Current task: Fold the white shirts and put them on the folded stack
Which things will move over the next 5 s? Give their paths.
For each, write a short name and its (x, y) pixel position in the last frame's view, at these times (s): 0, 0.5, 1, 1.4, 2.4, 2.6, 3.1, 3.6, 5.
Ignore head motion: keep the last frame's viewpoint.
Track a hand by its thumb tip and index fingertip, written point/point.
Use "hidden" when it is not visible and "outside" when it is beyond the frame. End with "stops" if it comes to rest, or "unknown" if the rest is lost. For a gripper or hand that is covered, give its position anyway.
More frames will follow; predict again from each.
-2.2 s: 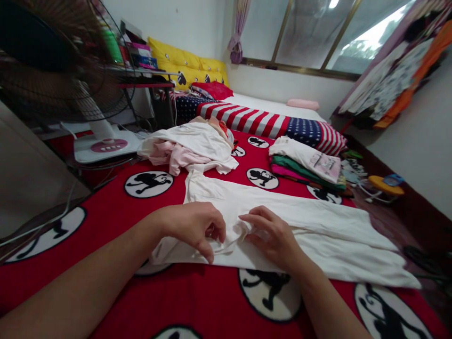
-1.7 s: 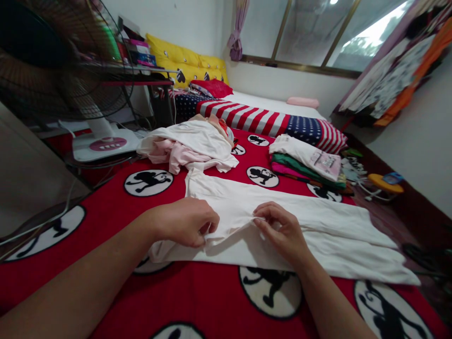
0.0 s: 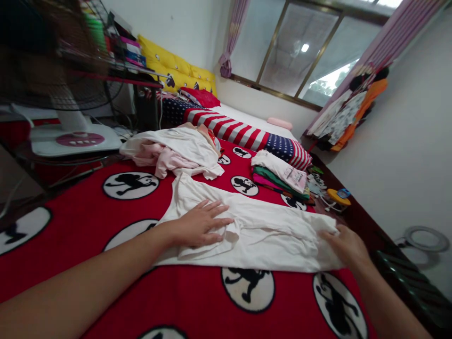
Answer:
white Popeye T-shirt: (254, 231) (186, 223) (199, 228) (193, 227) (202, 226) (204, 225) (204, 219) (208, 226) (343, 235)
left hand: (221, 240)/(234, 223) (154, 143)/(169, 146) (199, 190)/(202, 187) (182, 202)/(175, 204) (171, 190)/(163, 188) (178, 194)/(174, 182) (173, 171)/(173, 170) (199, 230)/(202, 203) (205, 211)/(208, 197)
right hand: (319, 229)/(323, 229) (183, 201)/(195, 186) (250, 207)/(255, 208) (238, 230)/(244, 222) (232, 269)/(228, 262) (230, 270)/(221, 258) (193, 288)/(181, 270) (238, 234)/(238, 221) (305, 187)/(300, 182)

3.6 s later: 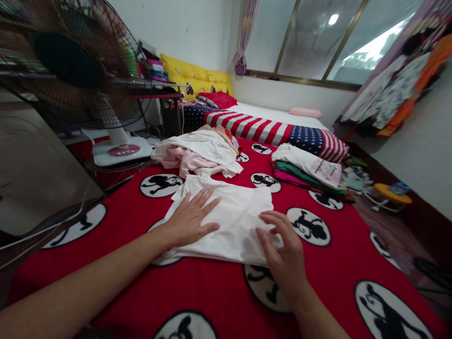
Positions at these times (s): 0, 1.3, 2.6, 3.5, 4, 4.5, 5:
white Popeye T-shirt: (227, 221) (383, 229) (287, 233) (294, 195) (297, 117) (306, 141) (314, 164)
left hand: (220, 226)/(222, 200) (225, 208)/(228, 194) (247, 188)/(247, 185) (241, 187)/(241, 183) (241, 187)/(240, 183) (246, 192)/(246, 187) (247, 192)/(247, 188)
right hand: (258, 230)/(258, 217) (334, 179)/(329, 174) (279, 234)/(273, 218) (303, 155)/(301, 148) (329, 71)/(334, 81) unknown

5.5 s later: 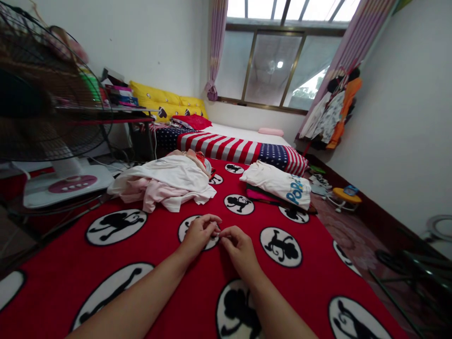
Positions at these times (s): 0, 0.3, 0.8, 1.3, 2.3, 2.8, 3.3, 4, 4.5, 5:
white T-shirt with blue Chinese characters: (171, 175) (171, 175) (171, 175) (176, 176) (190, 221) (195, 245) (230, 248) (229, 270) (248, 230) hidden
pale pink garment: (150, 192) (150, 192) (150, 192) (150, 192) (150, 192) (150, 192) (158, 242) (166, 236) (162, 239) (181, 153)
left hand: (218, 224)/(222, 222) (219, 228)/(225, 230) (200, 196)/(204, 194) (161, 177)/(160, 177) (245, 300)/(247, 283) (211, 235)/(217, 229) (252, 311)/(256, 295) (177, 236)/(182, 197) (176, 231)/(184, 216) (183, 157)/(170, 137)
right hand: (223, 239)/(219, 238) (224, 240)/(219, 240) (224, 240)/(219, 239) (224, 240)/(219, 238) (230, 234)/(230, 221) (235, 226)/(235, 218) (231, 238)/(231, 218) (238, 234)/(237, 224) (284, 220)/(288, 217) unknown

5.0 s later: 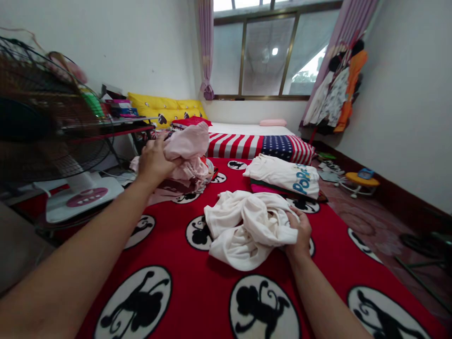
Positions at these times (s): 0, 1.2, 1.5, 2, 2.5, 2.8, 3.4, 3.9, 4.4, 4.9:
white T-shirt with blue Chinese characters: hidden (242, 227) (242, 227) (243, 228) (228, 209) (219, 207) (233, 221) (246, 232) (243, 233) (260, 225)
pale pink garment: (180, 155) (180, 185) (177, 183) stops
left hand: (182, 160)/(167, 142) (224, 230)/(219, 208) (186, 212)/(184, 197) (216, 237)/(223, 221) (207, 217)/(214, 212) (201, 210)/(201, 201) (224, 236)/(227, 235) (208, 229)/(210, 215) (210, 223)/(212, 217) (176, 202)/(168, 198)

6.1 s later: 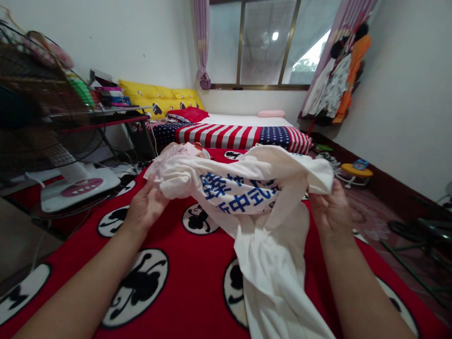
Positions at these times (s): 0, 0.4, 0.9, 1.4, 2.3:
white T-shirt with blue Chinese characters: (254, 202) (252, 207) (250, 210) (238, 210) (234, 209)
left hand: (159, 180)/(163, 177) (221, 227)/(224, 216) (229, 227)/(231, 227) (171, 190)/(171, 185) (173, 193)/(173, 187)
right hand: (324, 184)/(330, 178) (281, 196)/(283, 200) (262, 212)/(270, 219) (300, 195)/(307, 194) (287, 213)/(271, 205)

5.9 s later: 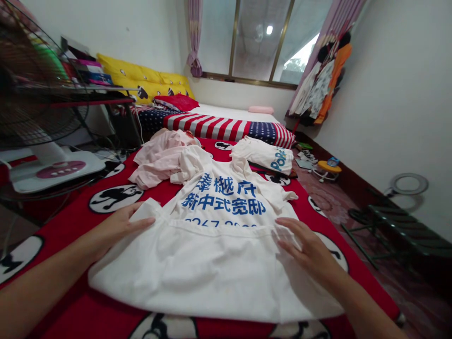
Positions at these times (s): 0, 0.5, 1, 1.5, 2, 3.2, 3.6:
left hand: (164, 218)/(158, 209) (167, 216)/(163, 198) (127, 262)/(118, 262) (129, 245)/(123, 241) (200, 233)/(206, 230) (199, 178)/(199, 170) (189, 163)/(178, 153)
right hand: (282, 238)/(277, 226) (301, 234)/(303, 231) unknown

